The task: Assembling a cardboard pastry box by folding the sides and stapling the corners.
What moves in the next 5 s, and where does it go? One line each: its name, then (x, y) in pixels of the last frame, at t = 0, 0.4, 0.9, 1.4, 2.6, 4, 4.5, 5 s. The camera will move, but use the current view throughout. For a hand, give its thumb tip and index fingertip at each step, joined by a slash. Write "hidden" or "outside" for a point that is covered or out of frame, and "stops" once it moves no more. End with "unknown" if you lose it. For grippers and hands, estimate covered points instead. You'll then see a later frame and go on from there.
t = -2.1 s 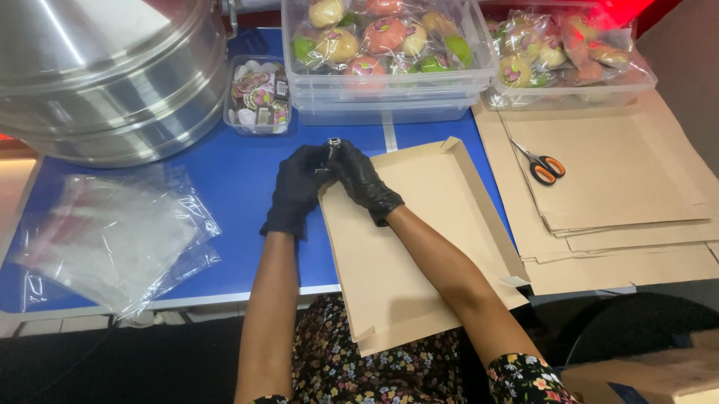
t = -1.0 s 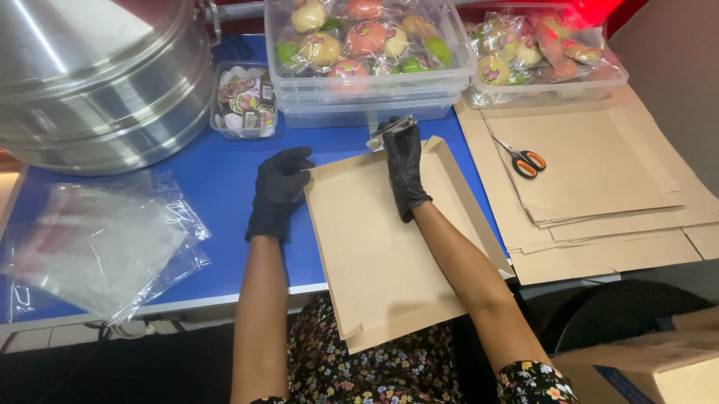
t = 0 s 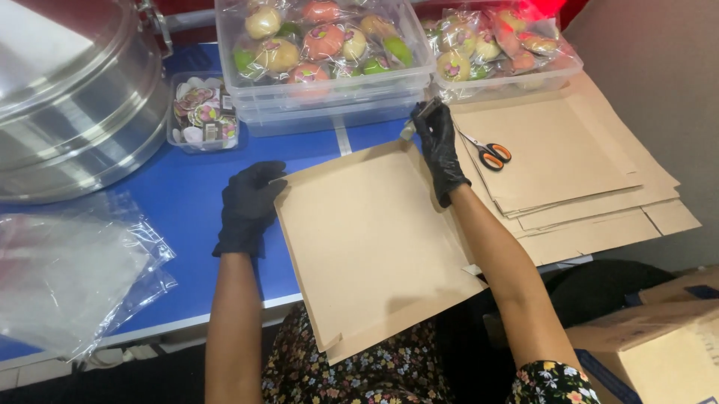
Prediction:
brown cardboard box tray: (373, 247) (351, 259) (348, 268) (335, 269) (315, 271) (306, 278) stops
small metal stapler: (420, 119) (402, 138) (434, 134) (380, 151) (399, 147) (358, 166) stops
left hand: (280, 183)/(278, 166) (266, 183)/(265, 168) (300, 162)/(301, 140) (361, 166)/(360, 161) (357, 170)/(351, 164) (348, 174)/(342, 165) (349, 171)/(344, 167) (347, 166)/(334, 130)
right hand: (410, 114)/(422, 100) (394, 137)/(403, 121) (431, 128)/(439, 124) (373, 151)/(387, 133) (398, 130)/(398, 133) (355, 172)/(357, 164) (349, 180)/(353, 170) (351, 169)/(356, 158)

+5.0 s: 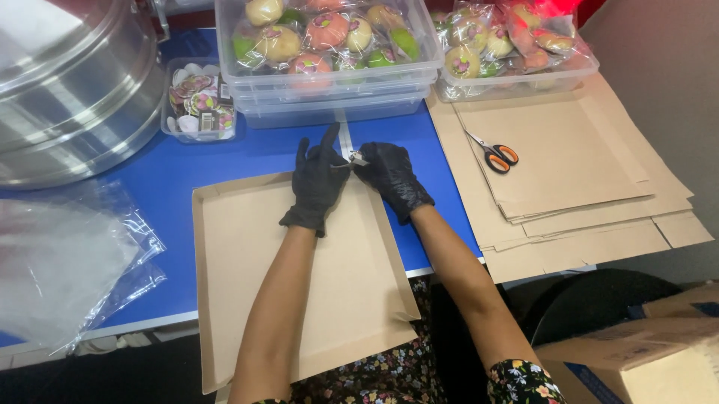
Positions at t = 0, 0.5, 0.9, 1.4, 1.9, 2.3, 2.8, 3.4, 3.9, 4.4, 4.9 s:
small metal stapler: (357, 159) (357, 161) (374, 138) (385, 139) (372, 145) (367, 154) (366, 156) (363, 156) stops
left hand: (347, 162)/(334, 124) (344, 168)/(331, 126) (345, 168)/(329, 125) (343, 169)/(332, 125) (345, 170)/(337, 131) (353, 166)/(339, 132) (355, 164)/(333, 131) (350, 166)/(316, 112) (343, 178)/(334, 122) (364, 181)/(349, 127) (364, 171)/(353, 144)
right hand: (351, 165)/(357, 154) (349, 170)/(351, 159) (360, 146)/(360, 140) (379, 139)/(376, 132) (360, 158)/(359, 140) (356, 167)/(353, 157) (353, 169)/(353, 162) (350, 170)/(352, 165) stops

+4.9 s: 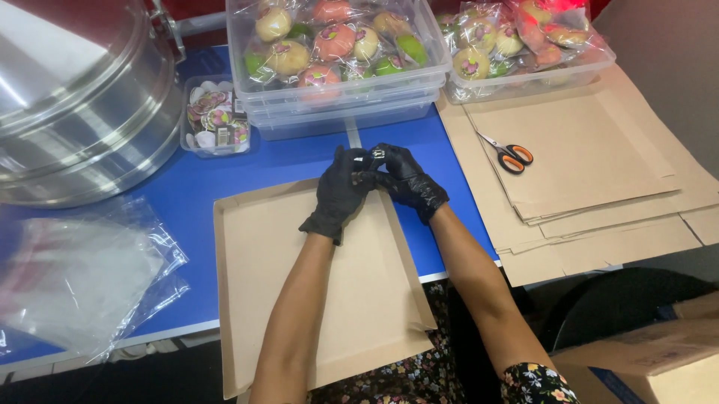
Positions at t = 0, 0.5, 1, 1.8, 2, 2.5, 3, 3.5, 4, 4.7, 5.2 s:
brown cardboard box tray: (317, 283) (315, 281) (302, 282) (293, 282) (300, 285) (320, 287) (320, 297) (382, 234) (389, 236) stops
small metal stapler: (370, 163) (398, 139) (413, 134) (410, 137) (410, 140) (370, 172) (365, 178) (349, 176) (303, 206) (337, 163) (298, 188)
left hand: (376, 177)/(365, 151) (363, 183)/(356, 139) (336, 160)/(333, 137) (373, 194)/(380, 180) (369, 180)/(369, 170) (314, 169)/(317, 158) (318, 174)/(319, 171) (290, 175)/(288, 175) (284, 173)/(288, 172) (286, 175)/(285, 175) (294, 180)/(290, 176)
right hand: (361, 175)/(366, 178) (382, 148)/(387, 138) (403, 132)/(407, 122) (401, 135)/(404, 128) (402, 135)/(402, 130) (360, 197)/(359, 184) (352, 200)/(352, 192) (344, 200)/(338, 183) (302, 211)/(290, 192) (318, 176)/(323, 172) (299, 200)/(301, 183)

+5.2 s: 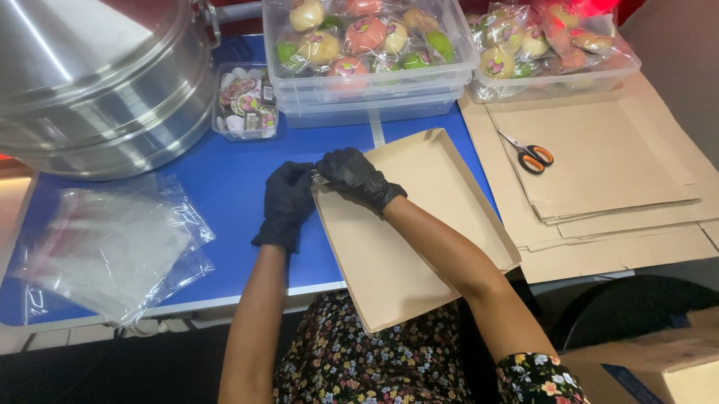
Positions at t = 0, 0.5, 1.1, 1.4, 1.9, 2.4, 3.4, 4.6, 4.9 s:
brown cardboard box tray: (411, 227) (411, 228) (409, 226) (410, 228) (411, 228) (411, 227) (413, 229) (412, 245) (401, 245)
small metal stapler: (320, 177) (324, 176) (356, 149) (352, 144) (335, 151) (333, 147) (326, 155) (326, 161) (393, 119)
left hand: (317, 170)/(314, 166) (312, 176)/(310, 170) (308, 171)/(308, 163) (308, 171)/(303, 165) (304, 173)/(265, 135) (305, 167)/(282, 135) (309, 173)/(302, 171) (333, 185)/(315, 159) (316, 185)/(312, 155)
right hand: (321, 190)/(324, 173) (321, 186)/(326, 171) (366, 128)/(353, 143) (334, 173)/(341, 147) (321, 170)/(321, 164) (312, 161)/(319, 160) (308, 168)/(314, 168) (316, 168)/(324, 167) (377, 120)/(380, 113)

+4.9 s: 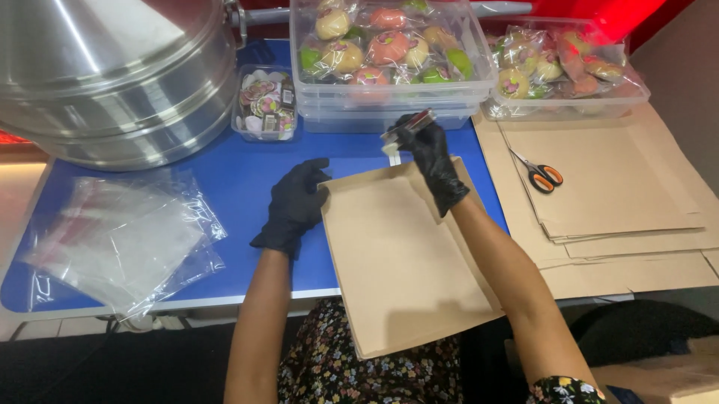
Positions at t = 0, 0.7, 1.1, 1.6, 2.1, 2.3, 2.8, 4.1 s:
brown cardboard box tray: (409, 255) (408, 256) (402, 256) (401, 255) (404, 255) (395, 260) (354, 276) (356, 283)
small metal stapler: (408, 130) (455, 146) (380, 195) (393, 188) (483, 156) (478, 158) (436, 177) (468, 166)
left hand: (328, 190)/(325, 160) (320, 174)/(314, 150) (318, 175)/(310, 155) (289, 156)/(282, 145) (397, 170)/(402, 157) (417, 165)/(411, 159) (404, 184)/(395, 170) (412, 194)/(414, 183)
right hand: (393, 129)/(395, 123) (441, 141)/(443, 140) (369, 202)/(378, 198) (382, 194)/(396, 192) (464, 165)/(477, 146) (468, 161)/(478, 148) (429, 173)/(428, 165) (453, 169)/(459, 155)

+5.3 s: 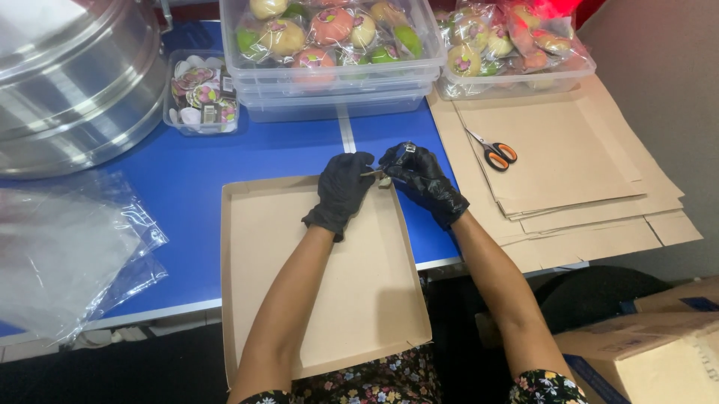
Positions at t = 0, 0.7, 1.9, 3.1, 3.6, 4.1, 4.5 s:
small metal stapler: (398, 160) (397, 161) (395, 159) (391, 160) (442, 152) (407, 155) (425, 156)
left hand: (375, 175)/(370, 160) (374, 174)/(372, 152) (372, 175)/(373, 149) (394, 183)/(381, 154) (287, 156)/(278, 122) (355, 195)/(355, 190) (376, 185)/(371, 182)
right hand: (381, 171)/(387, 168) (380, 168)/(387, 166) (377, 168)/(384, 167) (377, 166)/(384, 168) (437, 140)/(430, 138) (383, 177)/(390, 163) (406, 153)/(405, 144)

